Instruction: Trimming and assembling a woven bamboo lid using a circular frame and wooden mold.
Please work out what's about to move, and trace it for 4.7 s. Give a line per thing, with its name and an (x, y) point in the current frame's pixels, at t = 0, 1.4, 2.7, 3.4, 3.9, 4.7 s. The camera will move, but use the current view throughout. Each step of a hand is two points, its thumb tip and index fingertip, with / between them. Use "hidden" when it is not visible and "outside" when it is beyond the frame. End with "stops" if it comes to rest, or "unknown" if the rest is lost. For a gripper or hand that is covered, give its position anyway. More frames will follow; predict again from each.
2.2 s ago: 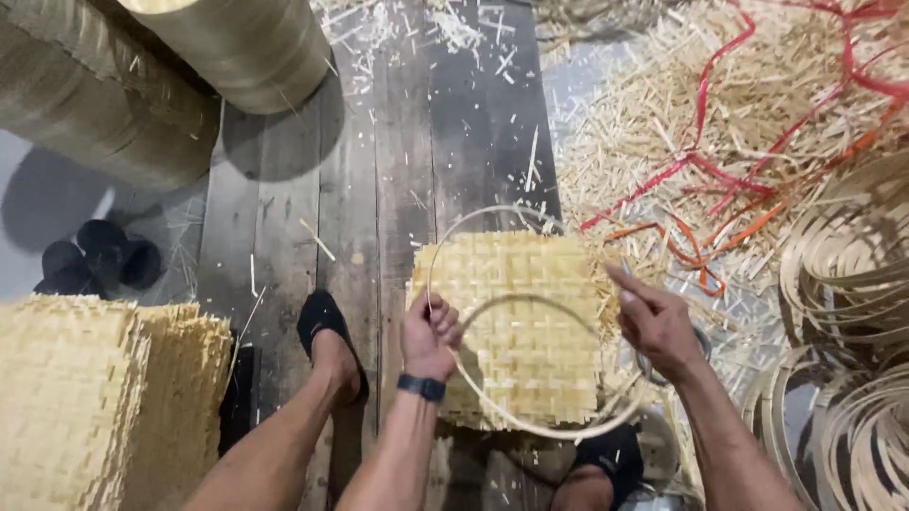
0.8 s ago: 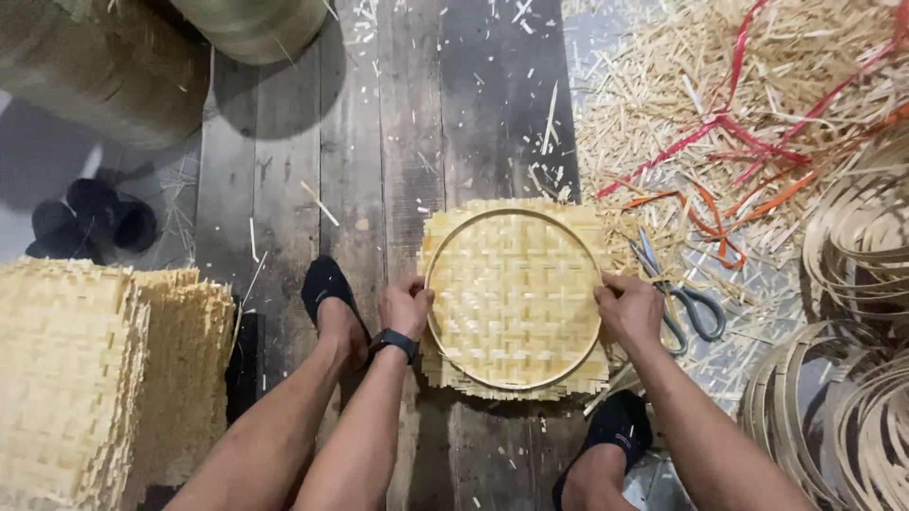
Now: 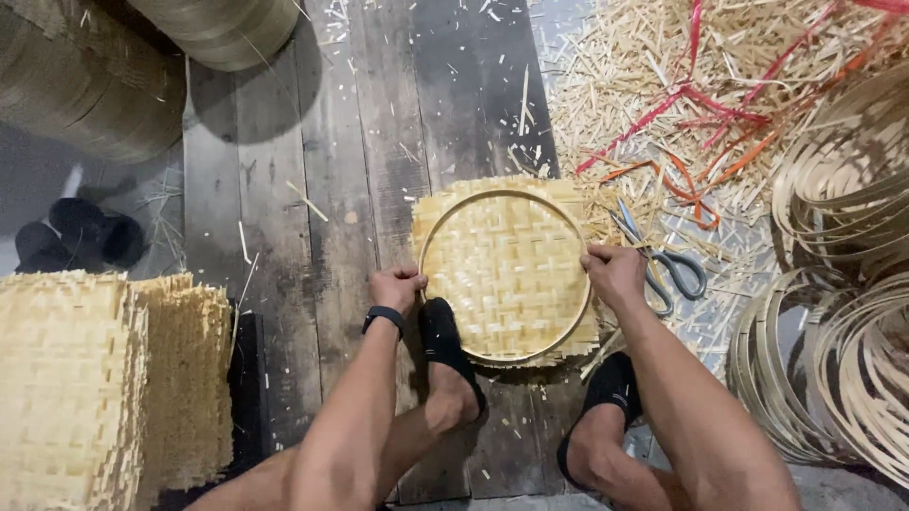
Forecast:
thin bamboo hoop: (504, 275) (509, 259) (505, 247) (505, 275) (530, 275) (528, 283)
woven bamboo mat: (504, 273) (509, 261) (505, 245) (505, 273) (530, 275) (528, 282)
grey-handled scissors: (650, 255) (650, 255) (650, 255) (650, 255) (650, 255) (645, 284)
left hand: (422, 277)/(417, 271) (488, 176)/(488, 180) (418, 209)/(414, 207) (416, 247)/(436, 255) (416, 240)/(444, 242) (545, 230)/(539, 214)
right hand: (584, 256)/(591, 246) (500, 201)/(503, 170) (631, 161)/(631, 183) (592, 242)/(579, 254) (625, 248)/(592, 253) (651, 314)/(660, 301)

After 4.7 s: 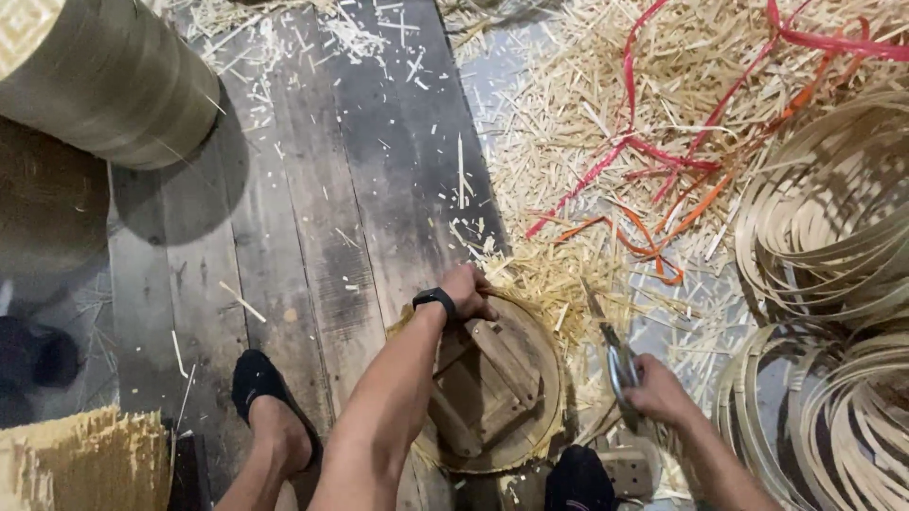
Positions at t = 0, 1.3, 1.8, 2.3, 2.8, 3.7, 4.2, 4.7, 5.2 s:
thin bamboo hoop: (483, 379) (480, 386) (476, 387) (469, 383) (468, 382) (464, 385) (465, 386) (459, 390) (452, 390)
woven bamboo mat: (483, 379) (480, 386) (476, 387) (469, 383) (468, 382) (464, 385) (465, 386) (459, 390) (452, 390)
round wooden mold: (486, 380) (479, 385) (476, 387) (467, 382) (467, 382) (462, 385) (463, 386) (459, 390) (451, 390)
grey-handled scissors: (615, 355) (560, 333) (570, 331) (567, 327) (575, 337) (571, 334) (566, 335) (580, 329) (549, 346)
left hand: (494, 320)/(488, 298) (530, 385)/(478, 322) (518, 419)/(492, 337) (516, 428)/(494, 351) (519, 379)/(467, 343) (494, 438)/(479, 366) (467, 432)/(490, 382) (502, 409)/(465, 350) (497, 414)/(470, 345)
right hand: (624, 392)/(633, 373) (576, 347)/(600, 329) (581, 344)/(592, 334) (591, 337)/(597, 335) (591, 344)/(605, 333) (584, 342)/(592, 333) (579, 345)/(589, 336) (582, 349)/(599, 343) (551, 361)/(578, 344)

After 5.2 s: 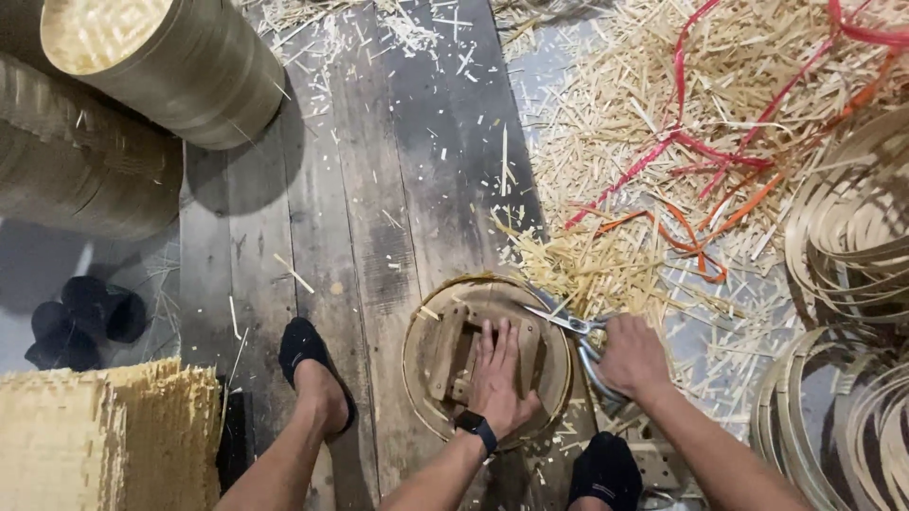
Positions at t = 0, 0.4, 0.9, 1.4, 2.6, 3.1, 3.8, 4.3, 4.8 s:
thin bamboo hoop: (487, 362) (492, 362) (494, 362) (486, 368) (491, 356) (489, 368) (486, 370) (491, 373) (499, 341)
woven bamboo mat: (487, 362) (492, 362) (494, 362) (486, 368) (491, 356) (489, 368) (486, 370) (491, 373) (499, 341)
round wooden mold: (486, 362) (490, 362) (492, 362) (485, 369) (491, 355) (488, 368) (489, 373) (488, 375) (500, 340)
grey-handled scissors: (585, 332) (593, 326) (587, 334) (578, 325) (604, 321) (615, 320) (652, 322) stops
left hand: (529, 390)/(509, 321) (529, 402)/(520, 326) (520, 415)/(531, 346) (547, 338)/(481, 333) (538, 422)/(511, 347) (520, 430)/(512, 357) (514, 288)/(502, 289) (419, 323)/(416, 324) (459, 414)/(451, 410)
right hand: (587, 346)/(615, 332) (596, 340)/(618, 322) (593, 354)/(621, 334) (583, 342)/(608, 316) (613, 335)/(630, 325) (620, 336)/(633, 328) (561, 366)/(567, 372) (561, 399)/(564, 402) (572, 395)/(569, 399)

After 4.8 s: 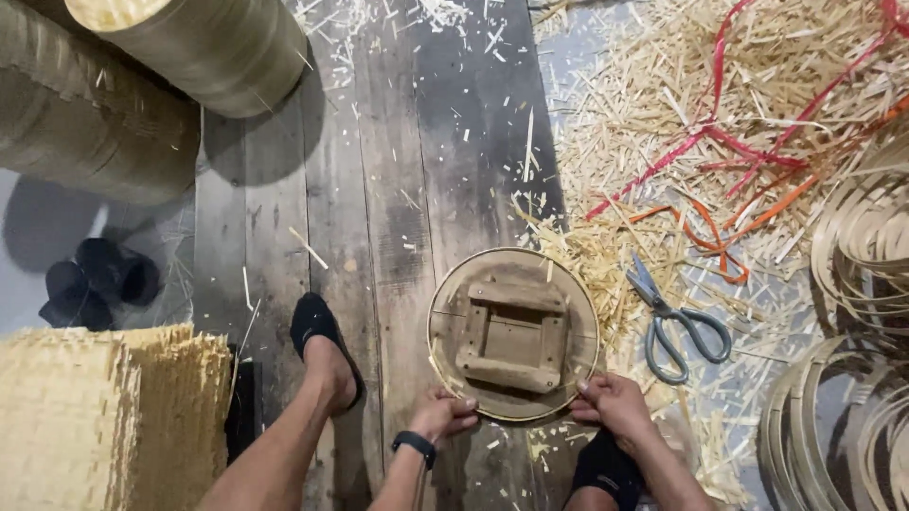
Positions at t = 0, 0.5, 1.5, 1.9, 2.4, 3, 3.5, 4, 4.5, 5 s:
thin bamboo hoop: (513, 335) (518, 342) (432, 89) (403, 19) stops
woven bamboo mat: (513, 335) (518, 342) (432, 89) (403, 20) stops
round wooden mold: (513, 335) (517, 349) (560, 370) (527, 343) (496, 346) (494, 344) (493, 346) (501, 341) stops
woven bamboo mat: hidden hidden hidden (5, 449) outside (60, 383) (117, 342) (129, 292) (85, 284) (211, 200)
woven bamboo mat: hidden hidden hidden hidden hidden (78, 394) (132, 347) (142, 297) (104, 290) (155, 282)
left hand: (469, 406)/(461, 402) (477, 396)/(469, 392) (406, 253)/(394, 241) (266, 339)/(247, 293) (302, 356)/(292, 339) (91, 399)/(98, 408) (115, 402)/(115, 400) (74, 367)/(76, 368) (44, 353)/(38, 361) (115, 296)/(107, 293)
right hand: (583, 393)/(580, 397) (529, 379)/(551, 343) (606, 408)/(600, 373) (614, 339)/(579, 326) (582, 371)/(565, 354) (566, 385)/(547, 385) (562, 385)/(548, 391) (584, 390)/(566, 400) (593, 394)/(575, 407) (607, 391)/(586, 401)

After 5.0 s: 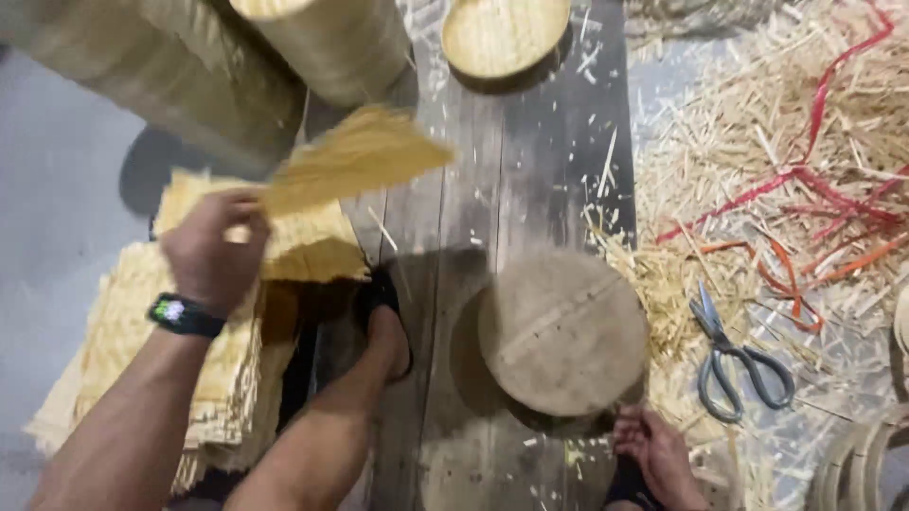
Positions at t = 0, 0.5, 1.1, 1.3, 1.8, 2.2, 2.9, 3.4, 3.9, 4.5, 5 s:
woven bamboo mat: (355, 159) (562, 351) (557, 346) (560, 347) (565, 339) (567, 339) (582, 334) (595, 340) stops
woven bamboo mat: (270, 227) (267, 245) stops
thin bamboo hoop: hidden hidden hidden hidden hidden hidden hidden outside (661, 326) (635, 354) (625, 376)
left hand: (264, 225)/(260, 221) (513, 430)/(525, 407) (477, 343)/(466, 337) (482, 343)/(471, 338) (487, 339)/(483, 339) (513, 341)/(482, 305) (583, 405)/(585, 339) (630, 323)/(614, 290) (527, 288)/(545, 297) (513, 291)/(519, 315) (510, 290)/(511, 314)
right hand: (652, 419)/(628, 425) (657, 369)/(654, 372) (604, 368)/(628, 338) (559, 388)/(564, 342) (564, 382)/(572, 339) (574, 376)/(580, 335) outside outside (844, 320)/(790, 312) (791, 310)/(752, 333) (755, 314)/(749, 347)

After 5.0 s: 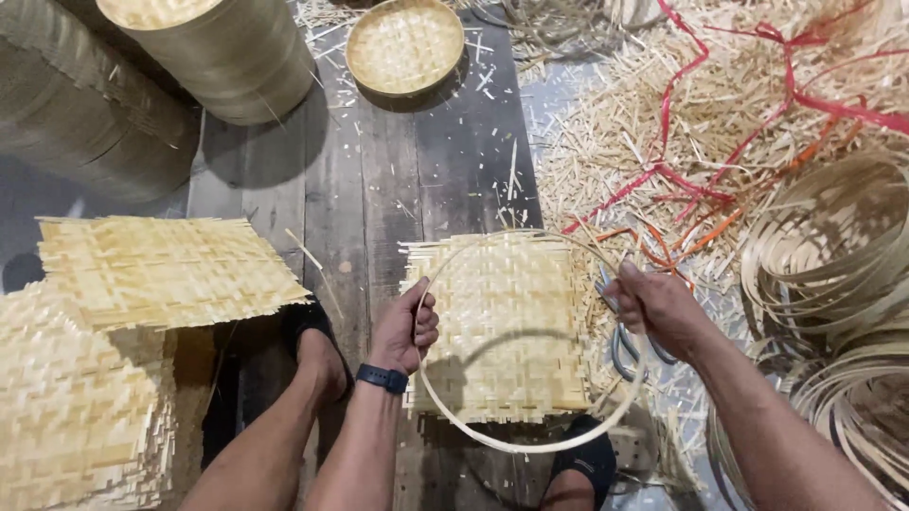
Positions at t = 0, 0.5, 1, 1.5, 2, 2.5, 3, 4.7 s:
grey-handled scissors: (628, 321) (628, 321) (628, 321) (628, 321) (628, 321) (628, 321) (628, 321) (659, 301)
woven bamboo mat: (497, 326) (497, 326) (497, 326) (497, 326) (497, 326) (497, 326) (532, 281) hidden
thin bamboo hoop: (531, 339) (499, 313) (491, 319) (493, 320) (500, 316) (508, 303) (525, 293) hidden
left hand: (418, 277)/(422, 301) (415, 307)/(410, 297) (414, 322)/(407, 316) (419, 319)/(415, 314) (426, 315)/(422, 310) (459, 278)/(447, 258) (503, 224)/(502, 220) unknown
right hand: (623, 265)/(622, 295) (577, 311)/(586, 295) (568, 313)/(578, 303) (576, 315)/(582, 316) (588, 312)/(591, 308) (532, 339)/(546, 305) unknown

